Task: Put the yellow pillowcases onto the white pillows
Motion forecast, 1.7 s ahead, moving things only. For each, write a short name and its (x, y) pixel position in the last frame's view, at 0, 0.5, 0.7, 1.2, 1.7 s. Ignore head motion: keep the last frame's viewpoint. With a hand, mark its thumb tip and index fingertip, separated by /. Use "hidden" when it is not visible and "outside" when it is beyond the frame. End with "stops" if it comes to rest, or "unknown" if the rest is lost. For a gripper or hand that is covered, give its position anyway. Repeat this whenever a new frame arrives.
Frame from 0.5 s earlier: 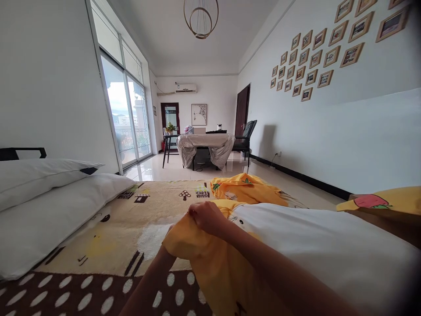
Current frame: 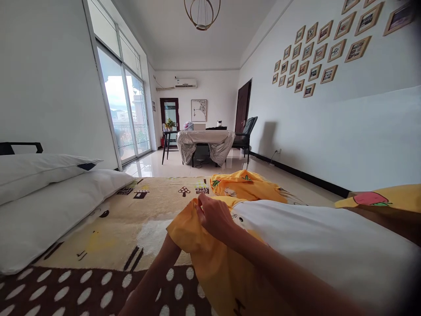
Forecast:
white pillow: (316, 248) (320, 249) (321, 249) (323, 251) (326, 253)
left hand: (187, 216)/(190, 213) (199, 212)/(199, 216) (196, 232)/(194, 234) (195, 224)/(193, 235) (193, 222)/(192, 228)
right hand: (198, 206)/(199, 207) (200, 227)/(201, 233) (201, 227)/(198, 228) (195, 230)/(192, 232) (193, 228)/(191, 233)

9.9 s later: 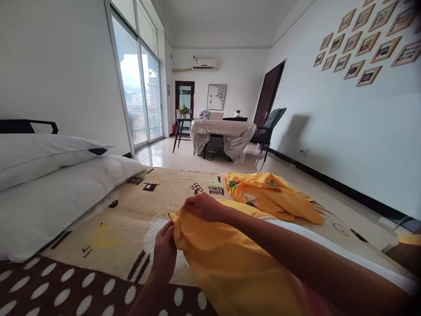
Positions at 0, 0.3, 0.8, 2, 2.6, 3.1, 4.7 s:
yellow printed pillowcase: (234, 256) (230, 257) (233, 260) (230, 258) (231, 260) (228, 244) (231, 254)
white pillow: (319, 243) (320, 244) (320, 248) (318, 247) (321, 248) (319, 253) (323, 246)
left hand: (179, 224)/(179, 222) (175, 222)/(178, 219) (191, 231)/(190, 220) (198, 232)/(195, 218) (184, 225)/(188, 226) (181, 225)/(182, 224) (194, 230)/(191, 220)
right hand: (186, 207)/(190, 213) (189, 203)/(188, 201) (191, 234)/(193, 237) (203, 237)/(202, 241) (216, 234)/(216, 236) (188, 276)/(191, 265) (195, 224)/(200, 227)

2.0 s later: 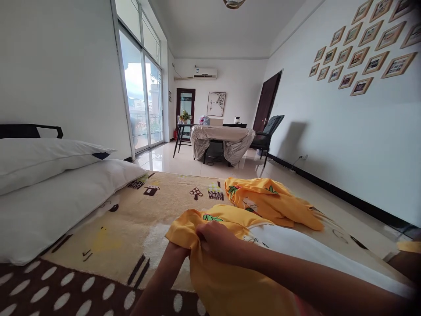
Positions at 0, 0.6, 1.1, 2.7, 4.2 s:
yellow printed pillowcase: (229, 262) (230, 263) (227, 248) (230, 258) (223, 254)
left hand: (198, 236)/(195, 222) (185, 228)/(188, 229) (181, 229)/(183, 227) (194, 233)/(191, 223) (177, 224)/(183, 216)
right hand: (203, 241)/(202, 245) (215, 238)/(215, 240) (188, 280)/(191, 269) (195, 227)/(200, 231) (199, 215)/(197, 220)

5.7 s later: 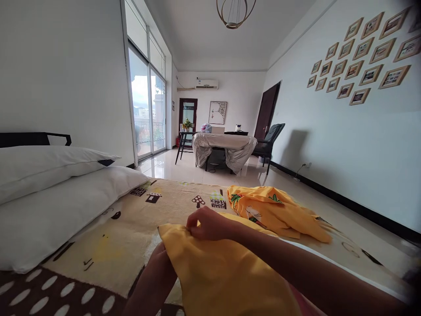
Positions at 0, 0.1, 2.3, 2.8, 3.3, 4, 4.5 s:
yellow printed pillowcase: (227, 268) (227, 268) (224, 265) (222, 257) (222, 267) stops
white pillow: (326, 262) (327, 262) (328, 269) (327, 265) (316, 259) (306, 255) (308, 256)
right hand: (194, 232)/(189, 234) (195, 230)/(188, 233) (216, 218)/(216, 222) (221, 204)/(219, 207) (180, 245)/(184, 254) (184, 238)/(187, 241) (187, 234)/(188, 235)

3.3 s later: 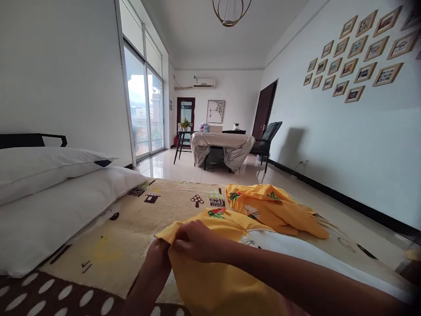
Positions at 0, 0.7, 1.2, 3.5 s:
yellow printed pillowcase: (220, 265) (221, 265) (222, 264) (215, 253)
white pillow: (312, 255) (302, 252) (304, 252) (324, 275)
left hand: (180, 234)/(184, 227) (182, 238)/(186, 226) (179, 238)/(182, 233) (180, 243)/(183, 244)
right hand: (178, 245)/(182, 253) (182, 237)/(185, 240) (185, 234)/(186, 235) unknown

